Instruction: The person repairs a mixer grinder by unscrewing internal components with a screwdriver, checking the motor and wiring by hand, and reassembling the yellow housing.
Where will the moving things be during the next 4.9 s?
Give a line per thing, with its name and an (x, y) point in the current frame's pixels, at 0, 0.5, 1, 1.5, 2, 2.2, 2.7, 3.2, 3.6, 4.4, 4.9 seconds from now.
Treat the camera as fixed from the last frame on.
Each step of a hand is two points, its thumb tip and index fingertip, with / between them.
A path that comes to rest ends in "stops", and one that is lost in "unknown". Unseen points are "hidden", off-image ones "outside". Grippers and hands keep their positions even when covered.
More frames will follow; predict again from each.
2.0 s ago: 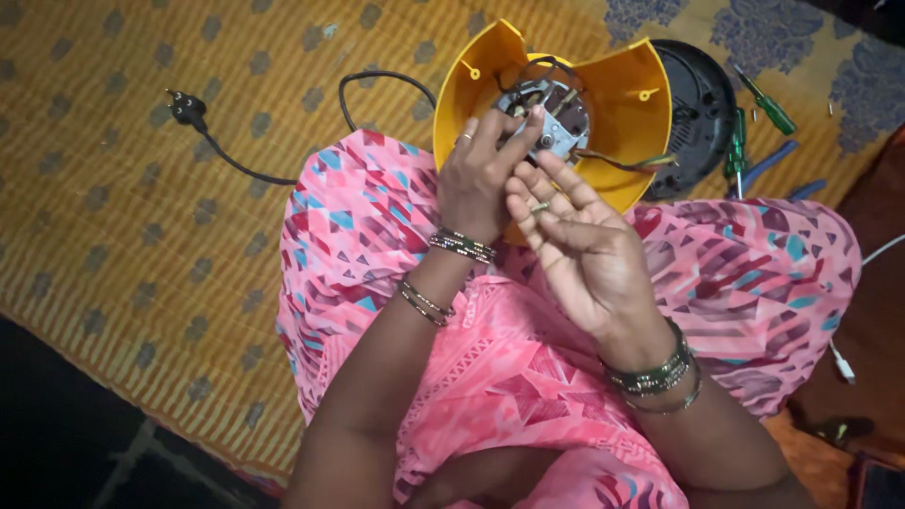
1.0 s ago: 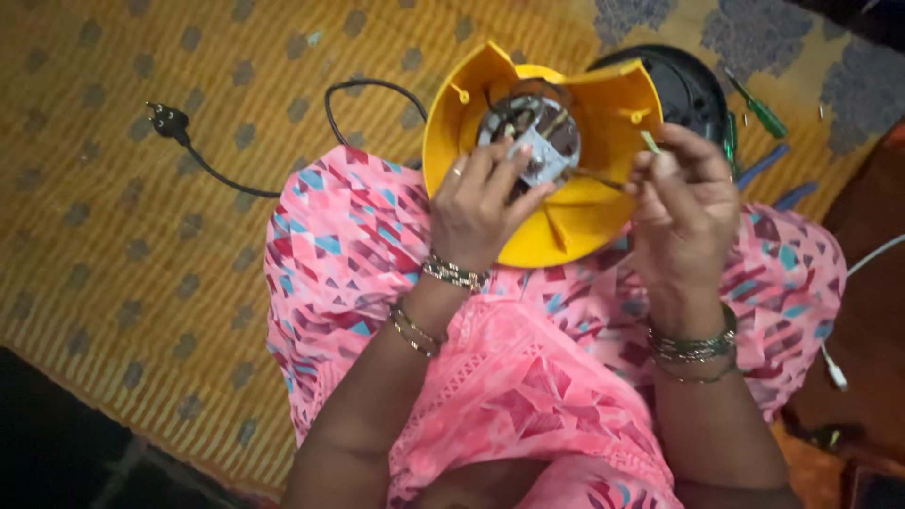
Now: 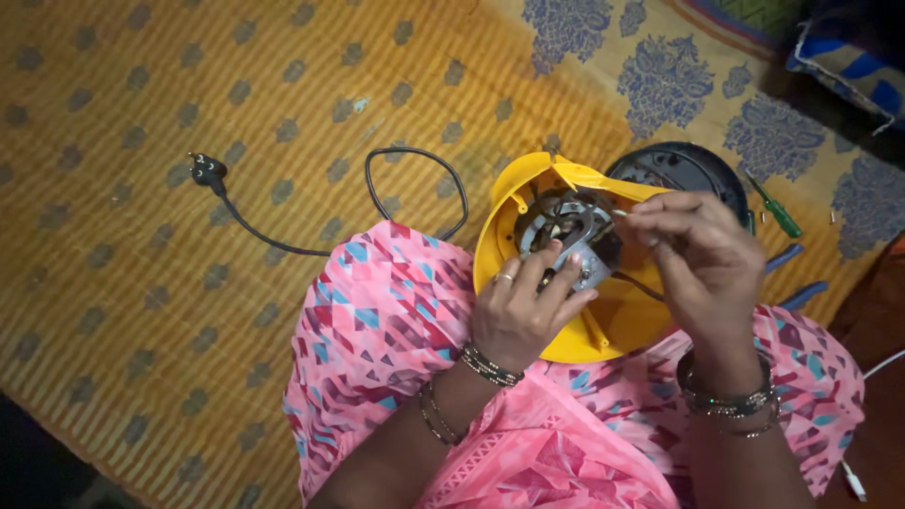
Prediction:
yellow mixer grinder housing with motor: (583, 254) (590, 252) (593, 250) (592, 251) (596, 255) stops
small metal screw: (619, 213) hidden hidden hidden (573, 286) (575, 278) (581, 263) (576, 250) (574, 252) stops
large green-handled screwdriver: (751, 223) (751, 223) (751, 223) (751, 223) (751, 223) (751, 223) (751, 223) (765, 262) outside (795, 266) (801, 270)
left hand: (590, 292)/(573, 258) (590, 293)/(571, 263) (567, 296)/(556, 290) (571, 285)/(560, 287) (557, 281)/(568, 257) (562, 278)/(570, 259) (571, 267)/(568, 260) (574, 255)/(566, 251) (567, 258)/(564, 254) (572, 265)/(567, 255) (570, 265)/(568, 254)
right hand: (651, 233)/(639, 217) (612, 239)/(613, 229) (543, 255)/(521, 230) (555, 247)/(539, 223) (594, 286)/(599, 263) (594, 280)/(599, 267) (861, 189)/(870, 185) (750, 255)/(770, 214) (882, 230)/outside (767, 262)/(836, 228) (778, 263)/(853, 235)

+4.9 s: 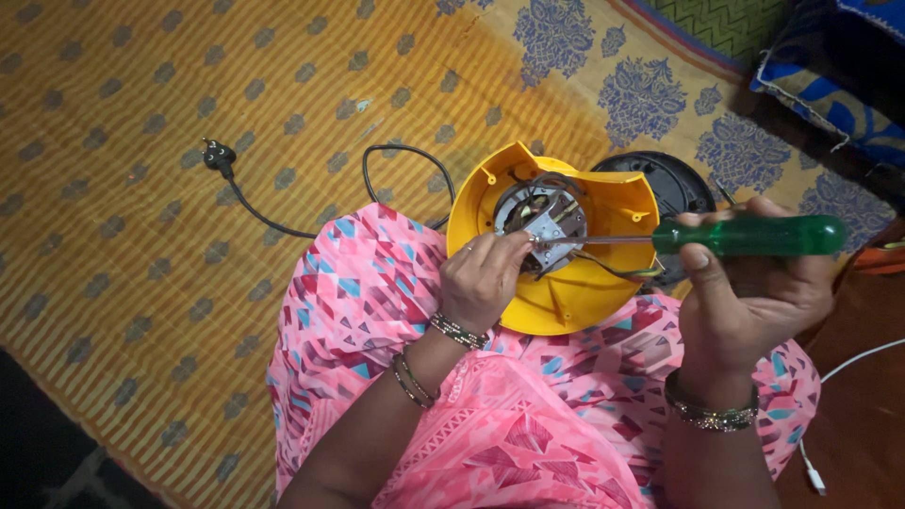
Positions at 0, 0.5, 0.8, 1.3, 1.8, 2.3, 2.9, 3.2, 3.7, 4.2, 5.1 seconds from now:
large green-handled screwdriver: (700, 238) (695, 232) (694, 228) (681, 243) (672, 250) (675, 252) (626, 226) (586, 208) (567, 195) (563, 189) (556, 187)
left hand: (526, 246)/(523, 235) (525, 246)/(523, 235) (525, 247)/(525, 237) (523, 246)/(523, 236) (525, 248)/(522, 237) (528, 250)/(522, 232) (536, 251)/(520, 255) stops
right hand: (692, 238)/(752, 214) (684, 235)/(740, 209) (685, 229)/(739, 208) (672, 245)/(731, 224) (658, 252)/(718, 220) (659, 253)/(724, 225) (618, 232)/(665, 213) (572, 214)/(609, 192) (556, 200)/(584, 178) (550, 196)/(582, 172) (547, 193)/(575, 171)

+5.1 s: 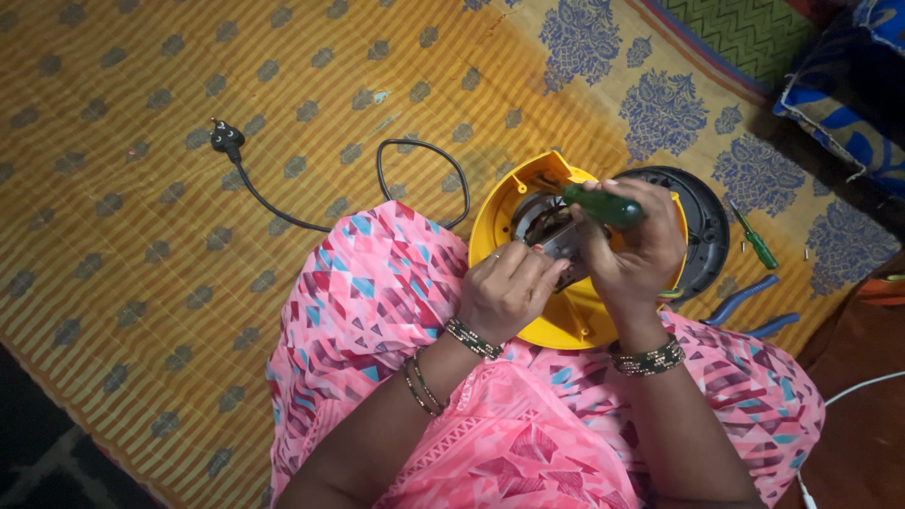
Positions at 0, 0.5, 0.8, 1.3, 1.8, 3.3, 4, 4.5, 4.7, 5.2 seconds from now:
large green-handled screwdriver: (590, 201) (565, 196) (564, 192) (557, 202) (563, 197) (555, 208) (568, 205) (554, 211) stops
left hand: (561, 262)/(544, 265) (535, 271)/(535, 273) (533, 278)/(536, 274) (554, 271)/(543, 265) (538, 276)/(543, 261) (556, 272)/(549, 260) (540, 276)/(541, 267) (556, 272)/(550, 258) (547, 273)/(545, 266) (547, 274)/(545, 265)
right hand: (577, 206)/(609, 186) (563, 203)/(579, 156) (548, 203)/(560, 168) (554, 197)/(563, 184) (550, 209)/(581, 194) (552, 215)/(554, 198) (551, 218)/(587, 194) (532, 227)/(555, 207) (555, 217)/(568, 197) (546, 218)/(555, 192)

